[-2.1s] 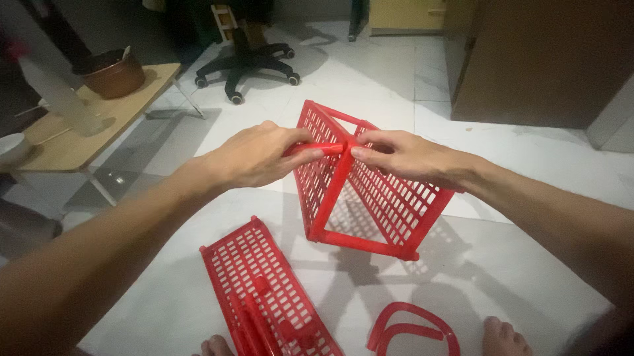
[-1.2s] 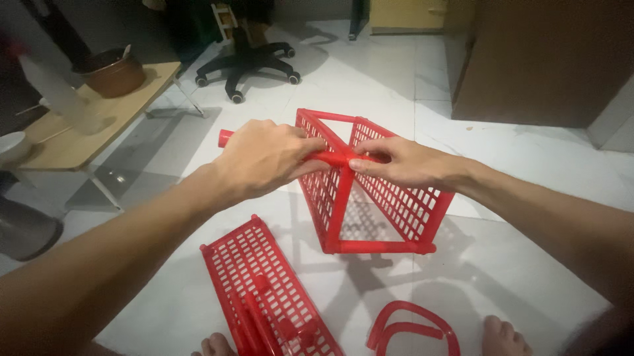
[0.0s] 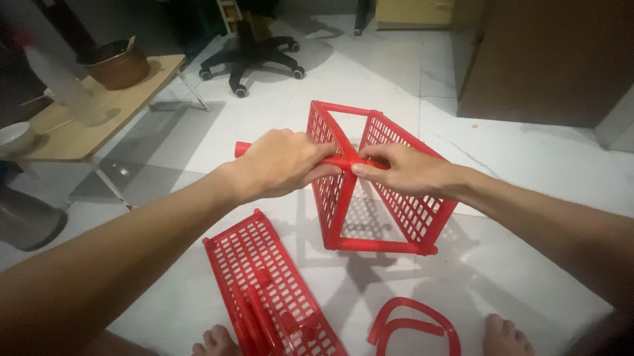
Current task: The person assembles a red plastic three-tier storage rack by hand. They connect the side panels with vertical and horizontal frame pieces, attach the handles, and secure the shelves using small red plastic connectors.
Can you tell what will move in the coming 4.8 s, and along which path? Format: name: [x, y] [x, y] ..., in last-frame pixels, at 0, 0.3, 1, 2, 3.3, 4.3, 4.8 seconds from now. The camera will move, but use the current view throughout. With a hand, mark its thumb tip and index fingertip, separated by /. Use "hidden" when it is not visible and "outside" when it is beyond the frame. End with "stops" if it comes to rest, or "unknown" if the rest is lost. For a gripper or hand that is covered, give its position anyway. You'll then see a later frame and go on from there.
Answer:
red two-tier plastic rack frame: [371, 188] [370, 185] [359, 170] [367, 170] [406, 221] stops
red perforated shelf panel: [269, 287] [269, 287] [269, 287] [277, 271] [273, 185] [266, 178] [291, 183]
red plastic tube: [292, 156] [288, 165] [285, 198] [315, 226] [338, 290] stops
bunch of red plastic tubes: [258, 318] [258, 318] [253, 311] [261, 291] [258, 174] [256, 156] [281, 156]
small red plastic connector: hidden hidden hidden hidden hidden [386, 206] [386, 247]
left hand: [335, 174]/[327, 155] [325, 176]/[303, 151] [277, 332]/[254, 323] [276, 299]/[254, 306] [272, 178]/[255, 171] [271, 161]/[248, 153] [295, 161]/[275, 148]
right hand: [352, 168]/[354, 170] [352, 172]/[360, 174] [352, 201]/[357, 203] [373, 227]/[379, 219] [333, 238]/[330, 202] [385, 216]/[387, 201] [368, 176]/[368, 168]

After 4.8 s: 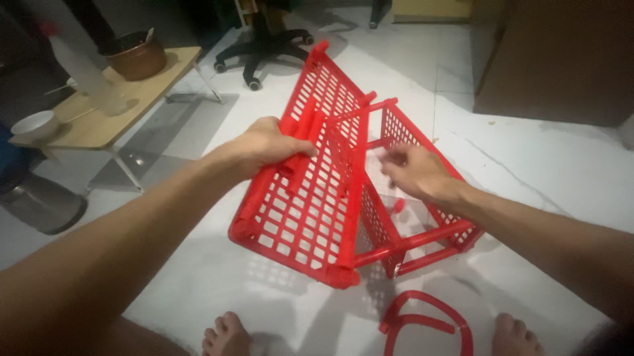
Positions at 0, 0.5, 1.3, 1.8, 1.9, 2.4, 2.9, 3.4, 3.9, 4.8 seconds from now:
red perforated shelf panel: [309, 168] [349, 178] [345, 171] [327, 178] [321, 174] [309, 168] [284, 154] [284, 164] [284, 169] [293, 165]
red plastic tube: hidden hidden [380, 170] [426, 165] [439, 168] [428, 184] [369, 155] [363, 163] [380, 157] [369, 186]
bunch of red plastic tubes: [299, 143] [344, 150] [345, 160] [403, 160] [414, 161] hidden hidden hidden hidden hidden
small red plastic connector: hidden hidden hidden hidden hidden [336, 238] [311, 197] stops
left hand: [312, 148]/[293, 137] [353, 153]/[331, 139] [345, 111]/[342, 131] [329, 131]/[332, 144] [322, 128]/[325, 138] [306, 109]/[309, 119] [289, 89]/[291, 95] [293, 105]/[289, 108] [294, 115]/[283, 121] [306, 117]/[299, 121]
right hand: [383, 167]/[383, 159] [359, 138]/[368, 134] [350, 132]/[346, 140] [394, 137]/[397, 145] [412, 142]/[405, 152] [408, 151]/[402, 169] [335, 144]/[330, 149] [327, 174]/[320, 151] [331, 178]/[323, 151] [319, 174]/[331, 196]

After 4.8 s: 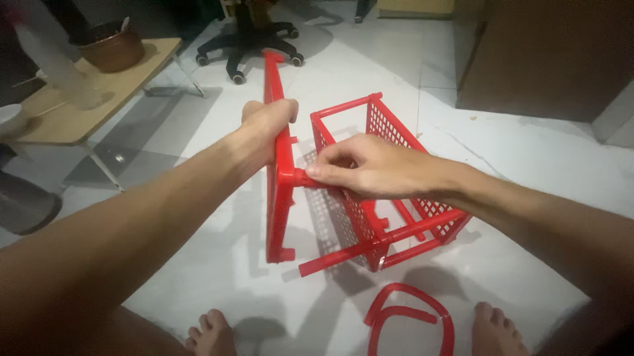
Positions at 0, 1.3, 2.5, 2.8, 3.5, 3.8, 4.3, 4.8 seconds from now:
red perforated shelf panel: [279, 163] [284, 172] [279, 173] [283, 172] [271, 166] [268, 159] [253, 155] [238, 137]
red plastic tube: [357, 184] [357, 179] [358, 170] [353, 170] [336, 159] [336, 154] [321, 128] [295, 64]
red plastic tube: [408, 220] [408, 220] [408, 220] [408, 220] [408, 220] [408, 220] [402, 204] [357, 142]
left hand: [293, 114]/[285, 118] [303, 115]/[297, 123] [302, 156]/[298, 136] [301, 156]/[291, 142] [286, 155]/[278, 137] [280, 152]/[271, 133] [264, 134]/[250, 122] [245, 90]/[240, 97]
right hand: [307, 173]/[319, 195] [310, 161]/[315, 188] [329, 137]/[329, 150] [343, 149]/[342, 153] [387, 195]/[386, 194] [389, 221]/[389, 214] [394, 211]/[397, 208] [343, 137]/[343, 138]

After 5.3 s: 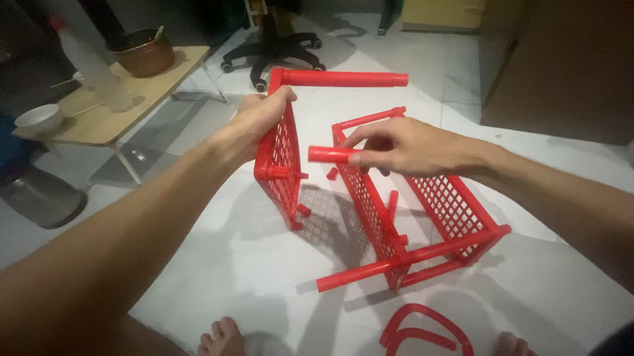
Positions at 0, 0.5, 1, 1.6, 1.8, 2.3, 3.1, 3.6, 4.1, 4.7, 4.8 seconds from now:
red perforated shelf panel: [279, 153] [280, 163] [282, 165] [290, 164] [287, 160] [261, 148] [254, 191] [275, 206] [305, 181] [272, 194] [273, 199]
red plastic tube: [347, 79] [340, 73] [344, 75] [363, 88] [354, 79] [332, 87] [287, 55] [306, 93] [343, 101] [294, 137] [293, 139]
red plastic tube: [367, 158] [354, 165] [351, 166] [354, 185] [348, 182] [329, 192] [322, 67] [334, 63] [367, 44] [296, 87] [288, 88]
left hand: [290, 96]/[288, 109] [290, 88]/[292, 104] [295, 92]/[301, 103] [309, 103]/[307, 117] [296, 98]/[294, 115] [270, 112]/[260, 109] [229, 59]/[212, 84] [237, 55]/[228, 78] [331, 211]/[294, 185] [287, 194]/[273, 190] [284, 193]/[272, 192]
right hand: [348, 161]/[348, 149] [342, 173]/[337, 161] [339, 174]/[334, 157] [341, 178]/[348, 200] [353, 163]/[381, 192] [378, 158]/[380, 175] [269, 253]/[277, 223] [287, 204]/[283, 213] [307, 125]/[310, 143] [352, 203]/[358, 193] [366, 225]/[367, 202]

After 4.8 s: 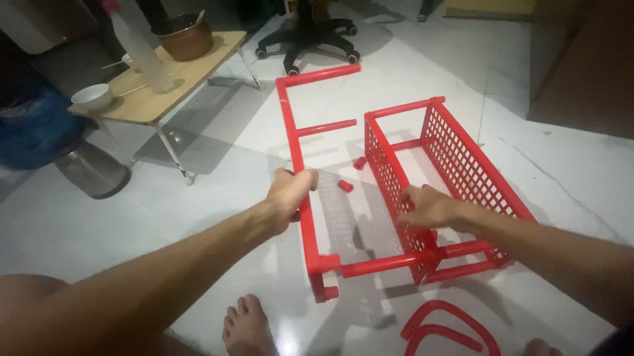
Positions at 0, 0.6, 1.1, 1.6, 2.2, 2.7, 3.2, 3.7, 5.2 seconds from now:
red two-tier plastic rack frame: [438, 190] [445, 184] [473, 180] [476, 182] [481, 182] [482, 186] [486, 191] [487, 193] [455, 121]
red perforated shelf panel: [302, 188] [303, 205] [307, 192] [309, 199] [307, 197] [309, 199] [308, 205] [307, 213] [317, 173]
red plastic tube: [379, 264] [376, 240] [389, 191] [393, 175] [394, 177] [393, 175] [387, 178] [379, 177] [356, 71]
red plastic tube: [327, 128] [325, 159] [334, 156] hidden hidden [342, 186] [344, 192] [347, 200] [367, 156]
red plastic tube: [323, 75] [321, 113] [328, 106] [329, 126] [329, 128] [333, 133] [338, 139] [342, 147] [357, 222]
left hand: [314, 183]/[301, 181] [314, 178]/[317, 186] [320, 153]/[322, 162] [316, 154]/[314, 172] [313, 153]/[308, 170] [319, 154]/[309, 172] [321, 158]/[310, 175] [322, 161]/[327, 164] [339, 84]/[325, 68]
right hand: [395, 221]/[397, 198] [398, 255]/[395, 248] [392, 196]/[392, 176] [393, 184]/[395, 175] [394, 184]/[394, 171] [393, 182]/[395, 167] [384, 185]/[390, 175] [377, 180]/[389, 175] [407, 159]/[410, 167]

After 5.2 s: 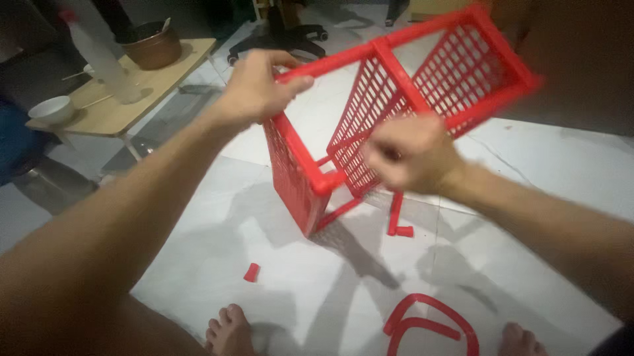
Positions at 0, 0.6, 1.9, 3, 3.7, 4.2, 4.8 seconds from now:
red two-tier plastic rack frame: [416, 109] [391, 116] [394, 92] [374, 94] [388, 110] stops
red perforated shelf panel: [295, 168] [299, 181] [301, 181] [305, 202] [282, 209] [271, 202] [269, 199]
red plastic tube: [322, 66] [291, 64] [288, 56] [275, 80] [273, 75] [265, 80] [265, 79]
red plastic tube: [342, 148] [335, 177] [344, 169] hidden [325, 209] [317, 214] [314, 213]
red plastic tube: [337, 213] [358, 222] [359, 224] [367, 231] [352, 261] [346, 264] [343, 261]
red plastic tube: [395, 211] [395, 211] [409, 113] [367, 104] [347, 120] [339, 132] [334, 131]
small red plastic connector: [404, 231] [407, 241] [412, 288] stops
left hand: [310, 81]/[296, 67] [280, 86]/[274, 80] [333, 123]/[313, 129] [363, 141]/[340, 151] [326, 155]/[317, 125] [381, 106]/[373, 103] [371, 105]/[361, 109]
right hand: [376, 148]/[380, 155] [401, 241]/[397, 228] [450, 80]/[446, 89] [398, 61]/[384, 75] [403, 63]/[389, 83] [401, 70]/[392, 85] [398, 73]/[393, 86]

